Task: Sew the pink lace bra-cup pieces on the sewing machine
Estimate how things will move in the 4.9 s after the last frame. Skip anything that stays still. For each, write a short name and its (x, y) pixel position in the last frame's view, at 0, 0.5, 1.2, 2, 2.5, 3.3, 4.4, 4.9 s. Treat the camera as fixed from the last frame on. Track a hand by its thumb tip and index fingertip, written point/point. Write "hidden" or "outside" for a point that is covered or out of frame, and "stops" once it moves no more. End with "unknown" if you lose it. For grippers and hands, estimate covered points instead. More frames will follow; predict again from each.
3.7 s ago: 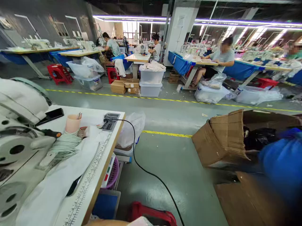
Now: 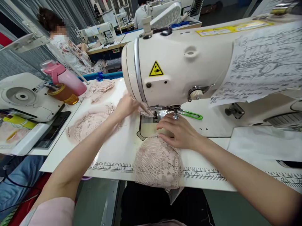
pink lace bra cup: (158, 163) (156, 160) (144, 135) (144, 131) (143, 131) (143, 132) (136, 130) (145, 120)
bunch of pink lace pieces: (142, 108) (126, 90) stops
left hand: (138, 101)/(139, 101) (155, 153)/(162, 144) (150, 128)/(155, 119) (150, 126)/(156, 117) (151, 127)/(156, 118) (151, 126)/(156, 118) (134, 161)/(137, 151) (146, 133)/(144, 125)
right hand: (160, 132)/(159, 130) (167, 125)/(161, 129) (168, 121)/(159, 123) (167, 123)/(157, 120) (169, 121)/(157, 121) (169, 122)/(158, 122) (165, 127)/(155, 129) (161, 125)/(158, 130)

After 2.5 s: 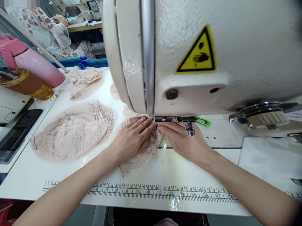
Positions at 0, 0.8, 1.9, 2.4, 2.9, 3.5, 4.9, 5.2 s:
pink lace bra cup: (141, 144) (140, 145) (132, 142) (144, 131) (146, 130) (146, 129) (142, 128) (142, 127)
left hand: (149, 136)/(156, 124) (150, 135)/(157, 124) (129, 187)/(133, 172) (146, 150)/(142, 137) (144, 133)/(144, 138) (142, 137)/(156, 128) (141, 139)/(154, 124) (147, 139)/(152, 123)
right hand: (174, 130)/(158, 128) (173, 131)/(158, 129) (169, 139)/(155, 141) (163, 136)/(159, 141) (165, 136)/(158, 141) (159, 141)/(154, 143) (161, 136)/(152, 138) (163, 134)/(155, 135)

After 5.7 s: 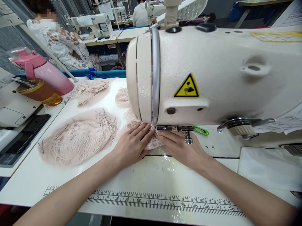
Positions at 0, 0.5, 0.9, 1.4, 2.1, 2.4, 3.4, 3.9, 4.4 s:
pink lace bra cup: (145, 134) (145, 134) (143, 131) (141, 129) (140, 127) (139, 124) (139, 122) (140, 124) (139, 126)
left hand: (151, 145)/(154, 131) (148, 144)/(157, 136) (144, 142)/(153, 135) (144, 141)/(152, 133) (149, 144)/(153, 134) (150, 144)/(155, 134) (149, 140)/(153, 138) (141, 142)/(147, 136) (146, 144)/(144, 150)
right hand: (168, 138)/(160, 137) (170, 137)/(161, 137) (163, 141)/(155, 141) (162, 140)/(156, 141) (168, 138)/(159, 137) (170, 137)/(162, 134) (170, 136)/(161, 135) (161, 143)/(160, 146) (152, 153)/(151, 157)

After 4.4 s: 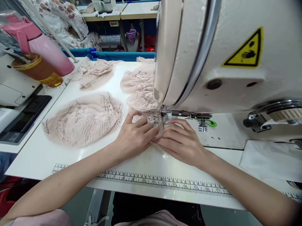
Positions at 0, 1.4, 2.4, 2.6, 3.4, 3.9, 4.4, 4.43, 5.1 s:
pink lace bra cup: (147, 112) (150, 121) (150, 121) (149, 119) (148, 111) (147, 109) (145, 106) stops
left hand: (154, 131)/(151, 136) (146, 134)/(162, 122) (155, 136)/(165, 121) (154, 136)/(165, 122) (157, 132)/(163, 130) (155, 128)/(158, 126) (155, 126)/(159, 124) (155, 126)/(159, 123) (158, 131)/(164, 123)
right hand: (160, 139)/(158, 143) (158, 143)/(157, 146) (171, 134)/(165, 139) (174, 132)/(168, 139) (175, 129)/(169, 136) (166, 131)/(161, 135) (169, 128)/(162, 131) (170, 128)/(162, 130) (175, 121)/(164, 122)

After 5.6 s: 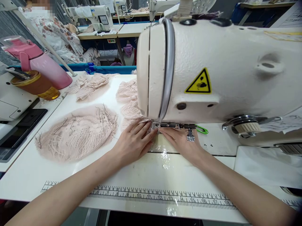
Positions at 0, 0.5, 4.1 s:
pink lace bra cup: (136, 114) (136, 116) (145, 117)
pink lace bra cup: (77, 133) (77, 133) outside
left hand: (153, 140)/(157, 130) (153, 141)/(157, 130) outside
right hand: (165, 132)/(157, 128) (161, 139)/(158, 132) (168, 129)/(165, 130)

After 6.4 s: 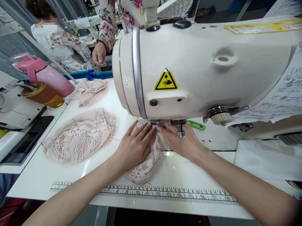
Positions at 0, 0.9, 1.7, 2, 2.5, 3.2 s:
pink lace bra cup: (144, 156) (137, 147) (145, 134) (139, 137) (138, 140) (140, 136)
left hand: (148, 142)/(155, 128) (133, 183)/(138, 179) (139, 153)/(145, 157) (137, 149)/(143, 155) (139, 148)/(143, 155) (147, 149)/(150, 144)
right hand: (168, 133)/(154, 128) (166, 144)/(162, 151) (168, 144)/(159, 145) (166, 144)/(158, 143) (157, 148)/(153, 150) (158, 146)/(154, 149)

